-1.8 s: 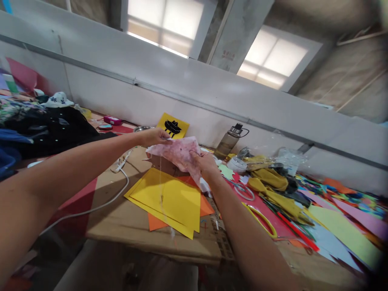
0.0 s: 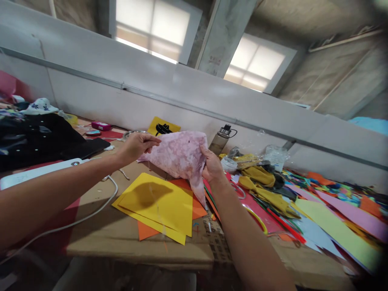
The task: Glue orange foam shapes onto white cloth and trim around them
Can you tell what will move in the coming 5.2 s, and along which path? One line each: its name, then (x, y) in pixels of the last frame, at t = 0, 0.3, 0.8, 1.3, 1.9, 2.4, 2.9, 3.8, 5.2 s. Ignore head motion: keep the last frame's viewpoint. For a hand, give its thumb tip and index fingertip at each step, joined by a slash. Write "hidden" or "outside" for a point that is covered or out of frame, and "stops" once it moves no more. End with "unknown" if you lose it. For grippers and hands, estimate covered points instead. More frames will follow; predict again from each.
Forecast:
white cloth with orange foam shape: (180, 155) (179, 159) (180, 158) (185, 158) (184, 158) (191, 156) (188, 157) (149, 178) (157, 190)
left hand: (158, 142)/(160, 145) (173, 149)/(177, 145) (175, 156)/(175, 158) (174, 188)/(173, 188) (179, 188)/(174, 191) (167, 157)/(166, 156) (162, 165)/(154, 176) (176, 260)/(165, 247) (163, 167)/(165, 167)
right hand: (197, 146)/(195, 146) (189, 147)/(188, 148) (188, 149)/(187, 149) (205, 146)/(205, 148) (201, 146)/(201, 149) (209, 144)/(209, 145) (209, 149)/(203, 151) (152, 217)/(144, 212) (175, 168)/(173, 163)

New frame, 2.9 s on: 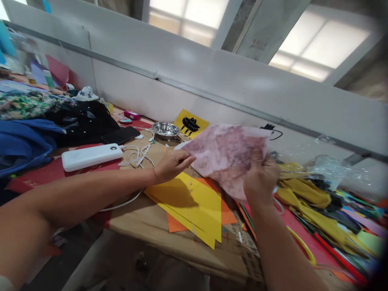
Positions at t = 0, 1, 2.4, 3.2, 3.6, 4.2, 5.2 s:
white cloth with orange foam shape: (226, 155) (179, 171) (188, 185) stops
left hand: (196, 160)/(185, 170) (207, 260)/(194, 244) (195, 162)/(196, 162) (184, 151)/(181, 161) (194, 166)/(195, 168) (194, 165)/(194, 167) (186, 167)/(187, 170)
right hand: (254, 149)/(245, 151) (181, 210)/(173, 203) (210, 165)/(207, 159) (206, 168)/(204, 162) (204, 168)/(201, 165) (201, 169)/(196, 165) (192, 179)/(187, 163)

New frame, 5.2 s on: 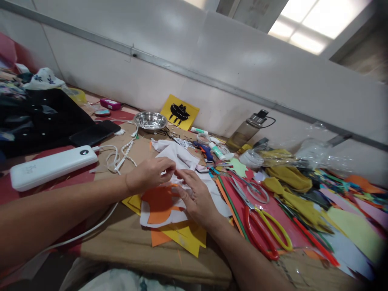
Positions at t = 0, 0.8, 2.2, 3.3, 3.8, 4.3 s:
white cloth with orange foam shape: (172, 196) (172, 196) (183, 179) (180, 181) (176, 165) (197, 95)
left hand: (170, 171)/(172, 174) (177, 167)/(178, 166) (166, 152)/(165, 167) unknown
right hand: (177, 187)/(171, 168) (190, 175)/(183, 163) (216, 150)/(215, 152) (199, 150)/(197, 150) (227, 93)/(224, 98) outside

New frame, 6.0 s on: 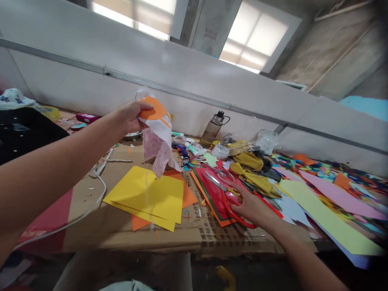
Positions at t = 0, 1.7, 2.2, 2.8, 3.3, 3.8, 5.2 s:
white cloth with orange foam shape: (156, 129) (153, 156) (155, 135) (153, 127) (154, 129) (157, 132) (159, 132)
left hand: (155, 109)/(160, 104) (139, 149)/(145, 143) (149, 125)/(153, 121) (154, 120)/(155, 111) (159, 124)/(159, 116) (160, 127)/(163, 121) (156, 126)/(164, 121)

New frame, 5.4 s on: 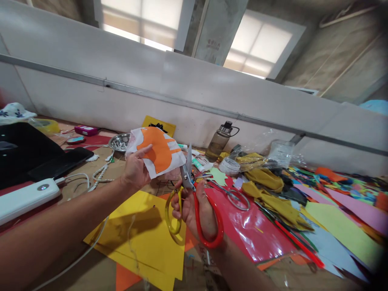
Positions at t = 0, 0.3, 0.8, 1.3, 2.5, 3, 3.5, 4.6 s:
white cloth with orange foam shape: (158, 151) (156, 151) (157, 151) (156, 151) (158, 145) (158, 176) (134, 191) (134, 191)
scissors with red and yellow handles: (189, 187) (188, 186) (187, 184) (186, 184) (219, 201) (245, 211) (222, 184) (168, 178)
left hand: (153, 144)/(161, 137) (154, 144)/(162, 136) (156, 148)/(163, 138) (154, 147)/(159, 139) (155, 132)/(160, 127) (144, 166)/(154, 162) (107, 166)/(97, 169) (162, 179)/(149, 188)
right hand: (197, 179)/(178, 187) (196, 179)/(177, 186) (194, 181)/(178, 188) (192, 182)/(177, 190) (228, 201)/(213, 206) (232, 209)/(233, 206) (214, 192)/(223, 177) (164, 196)/(178, 172)

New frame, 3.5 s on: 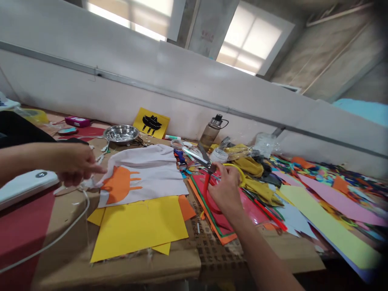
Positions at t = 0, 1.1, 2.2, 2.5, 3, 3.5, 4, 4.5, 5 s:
scissors with red and yellow handles: (212, 169) (164, 165) (172, 157) (158, 161) (159, 174) (161, 177) stops
long red-handled tool: (270, 214) (270, 214) (270, 214) (270, 214) (266, 210) (263, 206) (205, 206) (199, 205) (197, 201)
left hand: (106, 154)/(96, 157) (159, 165)/(146, 174) (133, 146)/(123, 150) (160, 156)/(159, 163) (159, 167)/(157, 176) (162, 175)/(158, 180) (163, 175)/(159, 182) (163, 174)/(162, 184) (163, 174)/(163, 184)
right hand: (205, 176)/(213, 164) (160, 180)/(172, 160) (171, 169)/(183, 155) (159, 183)/(168, 159) (244, 186)/(243, 186) (269, 211)/(266, 208) (185, 173)/(184, 175) (171, 165)/(173, 167) (171, 167)/(173, 170)

